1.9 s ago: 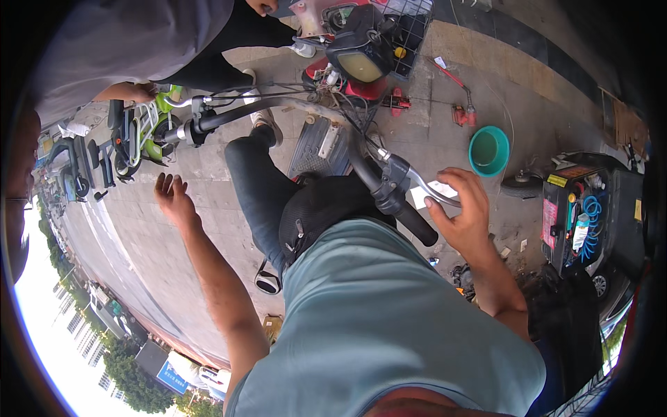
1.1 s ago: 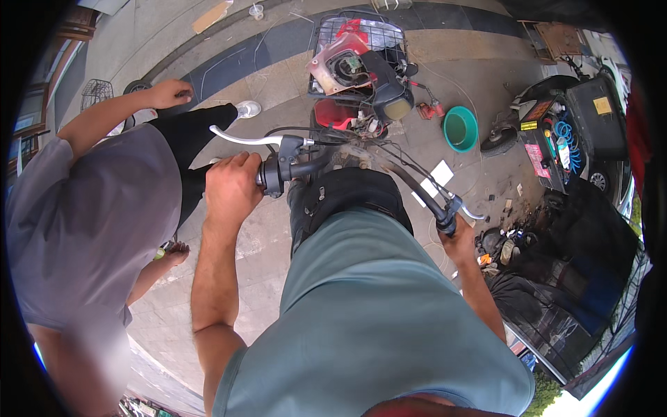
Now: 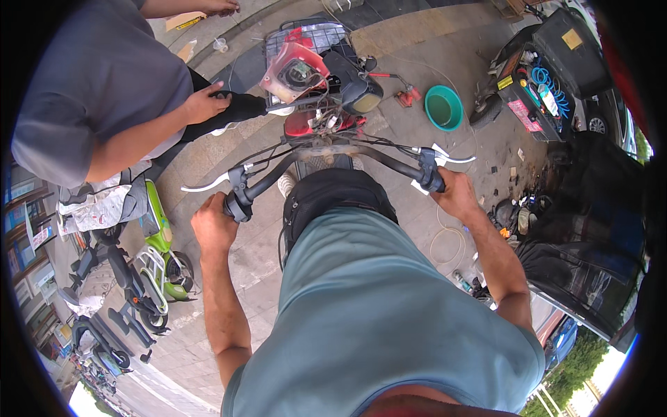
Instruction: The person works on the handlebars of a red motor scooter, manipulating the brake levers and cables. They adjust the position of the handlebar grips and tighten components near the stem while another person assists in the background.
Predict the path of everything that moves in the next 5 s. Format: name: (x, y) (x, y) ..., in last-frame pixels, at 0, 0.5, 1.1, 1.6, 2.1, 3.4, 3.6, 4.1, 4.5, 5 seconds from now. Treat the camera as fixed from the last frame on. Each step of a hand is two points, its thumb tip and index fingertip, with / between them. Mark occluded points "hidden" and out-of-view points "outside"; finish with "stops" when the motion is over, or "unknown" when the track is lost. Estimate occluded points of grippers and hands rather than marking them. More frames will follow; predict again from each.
black scooter handlebar with brake levers: (328, 150) (322, 151) (330, 143) (338, 152) (330, 151) (326, 151) (328, 150) (329, 154) (330, 150) (310, 147)
left hand: (229, 210)/(225, 202) (283, 248)/(275, 248) (222, 187)/(219, 177) (220, 152)/(224, 141) (218, 187)/(216, 176) (243, 229)/(238, 222) (225, 209)/(222, 199) (213, 151)/(216, 137) (214, 181)/(210, 170) (196, 161)/(201, 144)
right hand: (434, 191)/(438, 180) (433, 119)/(425, 105) (420, 215)/(423, 201) (400, 236)/(403, 223) (419, 215)/(422, 205) (440, 174)/(440, 163) (430, 200)/(432, 189) (395, 237)/(397, 225) (410, 220)/(415, 209) (395, 233)/(402, 224)

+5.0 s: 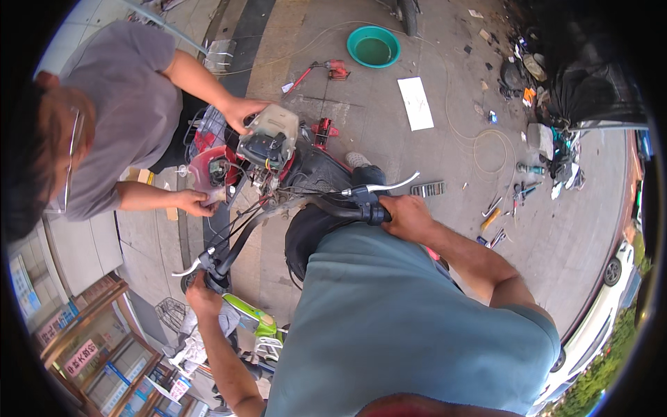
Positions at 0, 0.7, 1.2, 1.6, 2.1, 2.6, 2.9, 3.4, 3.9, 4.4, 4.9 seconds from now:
black scooter handlebar with brake levers: (281, 204) (273, 207) (272, 214) (280, 206) (278, 206) (282, 204) (280, 206) (280, 207) (278, 208) (284, 206) (284, 205)
left hand: (214, 285)/(208, 273) (241, 309)/(231, 309) (253, 309)/(244, 309) (254, 300)/(245, 298) (260, 299)/(249, 295) (262, 298)/(254, 297) (263, 295)/(255, 298) (264, 297)/(256, 299) (259, 303)/(248, 296) (261, 302)/(251, 297) (249, 294)/(236, 288)
right hand: (386, 223)/(386, 210) (363, 208)/(359, 198) (349, 185)/(348, 166) outside/(322, 401) outside/(485, 366) unknown

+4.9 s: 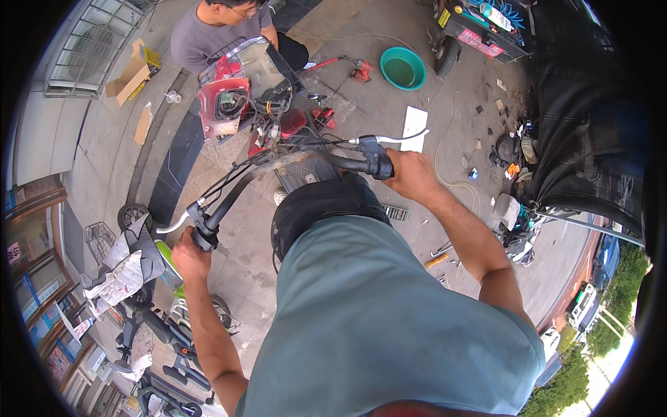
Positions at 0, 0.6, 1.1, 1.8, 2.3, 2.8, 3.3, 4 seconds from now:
black scooter handlebar with brake levers: (287, 158) (288, 159) (275, 165) (287, 162) (291, 170) (283, 170) (286, 170) (283, 177)
left hand: (203, 242)/(192, 230) (191, 220)/(183, 213) (249, 262)/(240, 260) (212, 252)/(203, 244) (187, 240)/(178, 229) (190, 242)/(181, 230) (206, 257)/(198, 251) (187, 244)/(179, 233)
right hand: (385, 179)/(388, 163) (384, 200)/(388, 185) (372, 116)/(363, 106) (392, 160)/(390, 146) (395, 197)/(396, 184) (394, 194)/(393, 181) (399, 180)/(397, 167) (396, 201)/(397, 187)

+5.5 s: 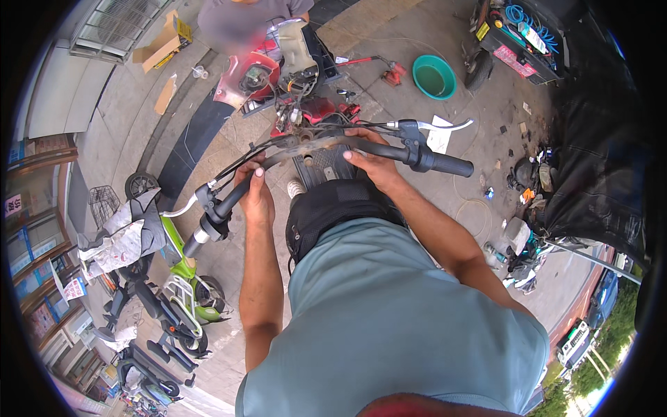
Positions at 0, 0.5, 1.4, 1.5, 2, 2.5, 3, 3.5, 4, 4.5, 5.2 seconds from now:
black scooter handlebar with brake levers: (304, 148) (298, 155) (304, 155) (302, 154) (303, 156) (304, 156) (305, 154) (306, 155) (310, 153) (308, 157) (298, 162)
left hand: (263, 172)/(256, 164) (261, 183)/(267, 192) (259, 182)/(267, 194) (257, 181)/(266, 192) (255, 172)/(263, 186) (255, 166)/(262, 186) (255, 162)/(262, 180) (252, 161)/(260, 178) (259, 153)/(262, 174) (256, 158)/(260, 178) (235, 180)/(250, 184)
right hand: (345, 159)/(351, 145) (321, 136)/(338, 143) (329, 141)/(345, 147) (330, 141)/(346, 147) (336, 151)/(352, 156) (339, 153)/(356, 157) (342, 155)/(358, 160) (341, 157)/(356, 161) (349, 163)/(366, 169) (346, 160)/(363, 166) (328, 172)/(342, 160)

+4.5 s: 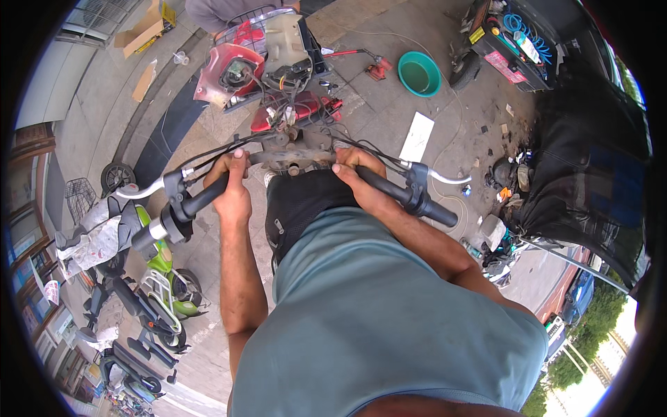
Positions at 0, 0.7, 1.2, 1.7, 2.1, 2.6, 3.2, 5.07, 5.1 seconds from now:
left hand: (239, 156)/(243, 177) (216, 177)/(231, 182) (220, 171)/(236, 184) (231, 157)/(245, 171) (245, 152)/(254, 167) (251, 141)/(261, 156) (252, 142)/(264, 154) (311, 168)/(291, 158) (310, 166)/(292, 157)
right hand: (333, 161)/(351, 168) (315, 173)/(329, 162) (324, 166)/(339, 156) (325, 155)/(346, 150) (332, 140)/(353, 140) (341, 137)/(359, 138) (340, 127)/(359, 126) (333, 145)/(355, 141) (333, 146)/(356, 141)

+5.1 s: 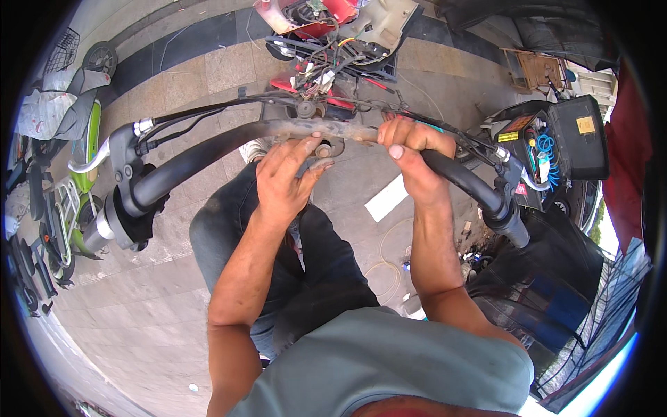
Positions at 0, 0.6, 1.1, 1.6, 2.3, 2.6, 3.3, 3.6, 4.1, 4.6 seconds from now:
black scooter handlebar with brake levers: (323, 128) (335, 131) (346, 122) (319, 127) (324, 131) (431, 148) (376, 136) (367, 129) (330, 116) (330, 121)
left hand: (320, 161)/(314, 135) (312, 156)/(299, 145) (270, 168)/(253, 149) (257, 96)/(257, 126) (275, 90)/(277, 110) unknown
right hand: (390, 151)/(414, 162) (371, 175)/(397, 182) (368, 180)/(388, 176) (348, 144)/(360, 159) (377, 120)/(381, 141) (392, 112)/(400, 135) (402, 109)/(407, 131) (405, 104)/(406, 126) (383, 118)/(387, 137) (374, 140)/(381, 127)

